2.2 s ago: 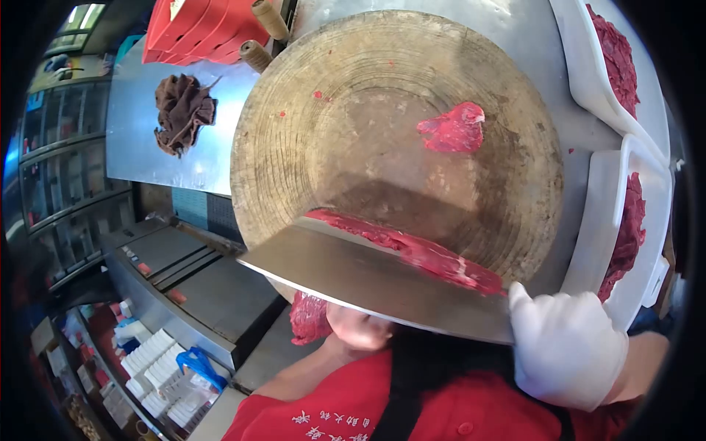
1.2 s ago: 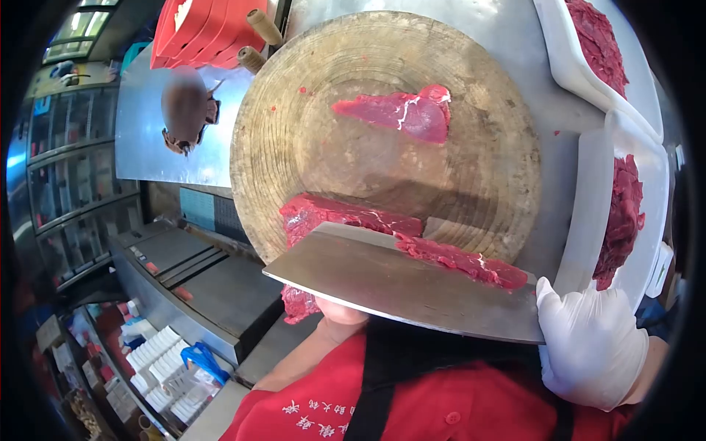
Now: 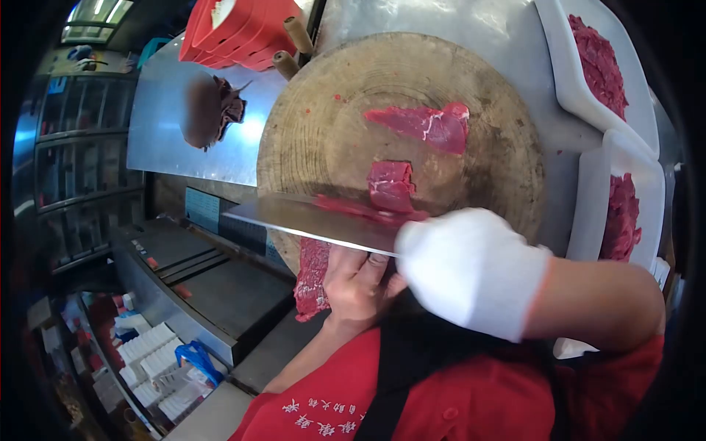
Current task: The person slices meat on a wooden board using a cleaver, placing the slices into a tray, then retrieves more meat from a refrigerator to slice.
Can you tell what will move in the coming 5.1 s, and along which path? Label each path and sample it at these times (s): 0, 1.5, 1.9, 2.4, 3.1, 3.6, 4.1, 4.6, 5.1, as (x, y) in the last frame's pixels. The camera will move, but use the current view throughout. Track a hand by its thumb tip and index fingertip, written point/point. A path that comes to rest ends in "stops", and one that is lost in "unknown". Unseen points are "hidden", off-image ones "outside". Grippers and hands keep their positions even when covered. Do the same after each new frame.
steel cleaver: (320, 224) (400, 276) (421, 287) (351, 256) (319, 242) (478, 177) (491, 221) (603, 213) (594, 181)
block of raw beef: (342, 251) (340, 250) (338, 247) (339, 254) (328, 273) (332, 281) (349, 287) stops
thin beef slice: hidden (449, 266) (469, 275) (420, 237) (365, 222) (399, 204) (437, 183) (477, 161) (426, 121)
left hand: (401, 259)/(391, 234) (391, 280)/(389, 270) (394, 285)/(396, 278) (394, 290)/(399, 274) (397, 273)/(391, 259) (394, 267)/(385, 259) (428, 190)/(450, 159) (463, 123)/(472, 120) (354, 162)/(336, 139)
right hand: (433, 274)/(440, 262) (529, 329)/(517, 287) (542, 339)/(527, 287) (477, 305)/(465, 264) (411, 295)/(416, 284) (538, 281)/(530, 286) (523, 317)/(529, 336) (573, 302)/(568, 310) (576, 301)/(571, 302)

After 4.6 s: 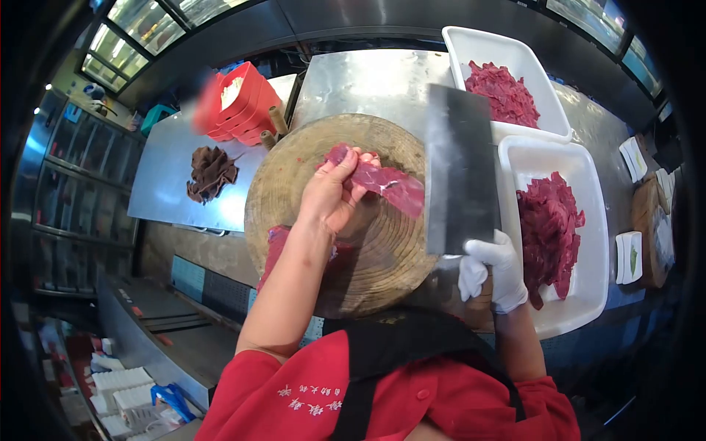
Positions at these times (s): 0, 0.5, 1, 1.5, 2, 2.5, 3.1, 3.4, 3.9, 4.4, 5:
steel cleaver: (461, 171) (445, 155) (346, 275) (314, 263) (336, 264) (302, 260) (255, 218) (317, 135) (393, 164) (429, 154) (357, 269)
thin beef slice: (381, 180) (355, 169) (355, 169) (355, 169) (355, 169) (355, 169) (355, 169) hidden hidden hidden hidden
left hand: (353, 150)/(360, 149) (303, 186)/(293, 172) (333, 281)/(327, 269) (333, 283)/(328, 274) (323, 276)/(305, 254) (288, 248)/(295, 248) (324, 275)/(303, 244) (314, 248)/(298, 233) (337, 186)/(348, 169) (296, 170)/(293, 157) (331, 278)/(326, 262)
right hand: (473, 244)/(472, 253) (472, 240)/(468, 244) (450, 291)/(440, 264) (411, 272)/(402, 251) (427, 280)/(417, 258) (390, 263)/(377, 240) (306, 250)/(311, 232) (371, 178)/(378, 194) (439, 235)/(444, 249) (460, 235)/(456, 243) (455, 287)/(448, 263)

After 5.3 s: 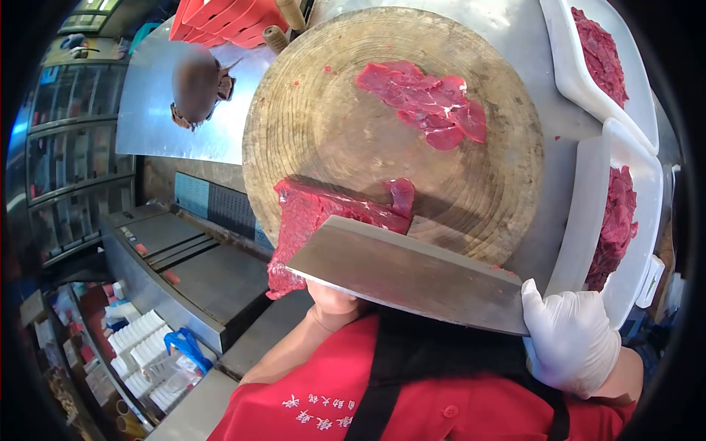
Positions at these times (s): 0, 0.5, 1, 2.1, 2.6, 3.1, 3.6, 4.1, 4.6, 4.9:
steel cleaver: (408, 276) (350, 249) (357, 249) (472, 131) (553, 116) (607, 129) (379, 261) (370, 259) (314, 232) (355, 242)
block of raw beef: (322, 226) (319, 221) (324, 225) (377, 341) (377, 341) (377, 341) (324, 256) (319, 219) (313, 228) (320, 226)
left hand: (361, 259)/(356, 240) (360, 257)/(357, 246) (360, 272)/(358, 256) (395, 142)/(417, 108) (452, 113)/(461, 90) (332, 77)/(312, 45) (368, 259)/(364, 247) (375, 261)/(364, 244) (375, 258)/(361, 238) (349, 261)/(324, 233)
right hand: (535, 332)/(534, 284) (489, 285)/(485, 260) (498, 295)/(484, 247) (534, 249)/(522, 252) (563, 224)/(552, 240) (594, 240)/(586, 252) (511, 312)/(520, 302) (504, 307)/(499, 268) (452, 274)/(445, 237) (491, 285)/(491, 262)

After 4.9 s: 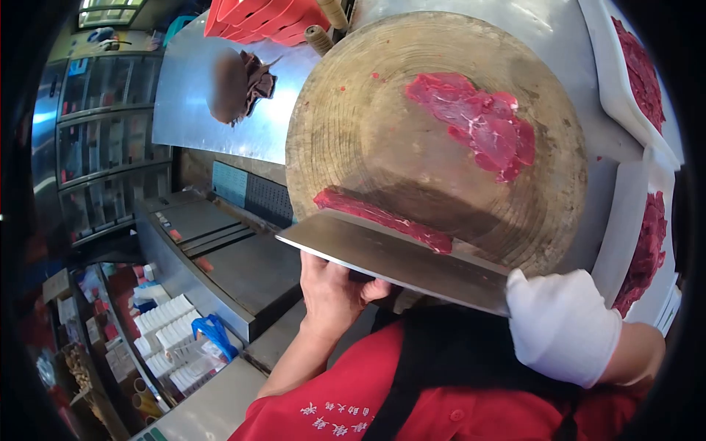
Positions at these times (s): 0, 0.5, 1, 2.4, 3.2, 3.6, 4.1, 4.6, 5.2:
steel cleaver: (397, 259) (350, 250) (272, 208) (659, 212) (421, 281) (422, 284) (358, 247) (393, 256) (320, 223)
block of raw beef: (364, 243) (352, 234) (325, 238) (378, 257) (362, 237) (358, 235) (355, 244) (365, 246) (361, 251)
left hand: (389, 274)/(366, 246) (374, 275)/(367, 254) (390, 274)/(365, 226) (364, 124)/(358, 105) (403, 275)/(393, 257) (391, 278)/(392, 267) (407, 269)/(405, 255) (395, 277)/(373, 239) (385, 279)/(373, 235)
right hand: (522, 314)/(525, 291) (482, 303)/(469, 249) (356, 251)/(363, 231) (613, 312)/(605, 312) (541, 343)/(544, 302) (546, 345)/(543, 303) (484, 306)/(486, 277) (513, 319)/(513, 285) (425, 282)/(427, 252)

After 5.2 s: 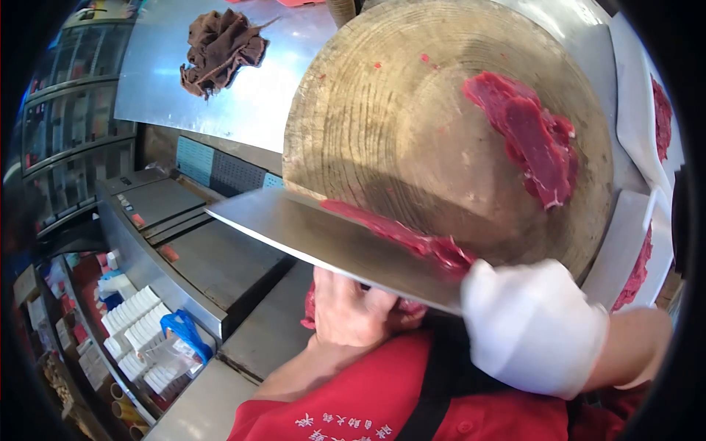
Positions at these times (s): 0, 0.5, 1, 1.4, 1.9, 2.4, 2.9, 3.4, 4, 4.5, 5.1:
steel cleaver: (340, 245) (589, 189) (618, 268) (477, 309) (601, 223) (604, 257) (646, 277) (508, 284) (443, 317) (403, 293) (409, 290)
block of raw beef: (370, 265) (385, 251) (384, 229) (372, 253) (377, 243) (388, 235) (388, 235) (371, 247) (371, 243) (367, 258) (373, 257)
left hand: (406, 303)/(404, 260) (426, 310)/(401, 272) (457, 230)/(442, 210) (452, 306)/(449, 302) (455, 290)/(448, 280) (579, 299)/(585, 285) (532, 159)/(544, 126) (442, 308)/(442, 309) (437, 309)/(433, 296) (443, 308)/(430, 288) (380, 274)/(375, 254)
right hand: (474, 324)/(478, 291) (587, 315)/(579, 317) (587, 350)/(587, 348) (542, 359)/(542, 349) (585, 325)/(583, 320) (577, 333)/(570, 332) (604, 345)/(601, 340) (553, 360)/(561, 358) (547, 363)/(556, 345) (525, 346)/(534, 337) (532, 345)/(533, 316)

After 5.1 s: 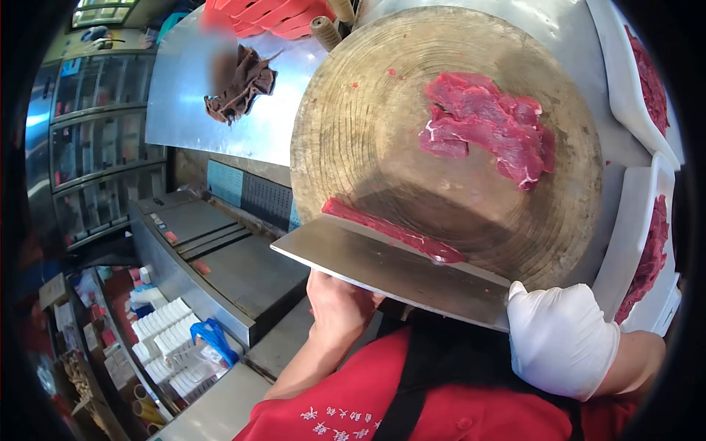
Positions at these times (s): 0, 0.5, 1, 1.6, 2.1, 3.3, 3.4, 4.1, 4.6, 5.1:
steel cleaver: (395, 272) (316, 236) (472, 173) (585, 243) (587, 223) (432, 302) (431, 301) (378, 278) (394, 276) (371, 266)
block of raw beef: (373, 251) (366, 257) (383, 281) (417, 371) (417, 371) (383, 271) (380, 262) (365, 251) (372, 264) (346, 246)
left hand: (371, 260)/(365, 242) (373, 264)/(360, 242) (377, 253)/(361, 229) (516, 202)/(531, 204) (408, 112)/(400, 77) (408, 298)/(401, 281) (408, 297)/(403, 280) (417, 296)/(411, 284) (369, 263)/(356, 246) (345, 260)/(360, 246)
right hand: (522, 327)/(521, 295) (435, 296)/(439, 275) (541, 292)/(534, 299) (582, 327)/(573, 337) (580, 331)/(571, 335) (552, 361)/(556, 327) (552, 362)/(557, 325) (517, 328)/(510, 289) (519, 329)/(522, 307) (500, 319)/(490, 272)

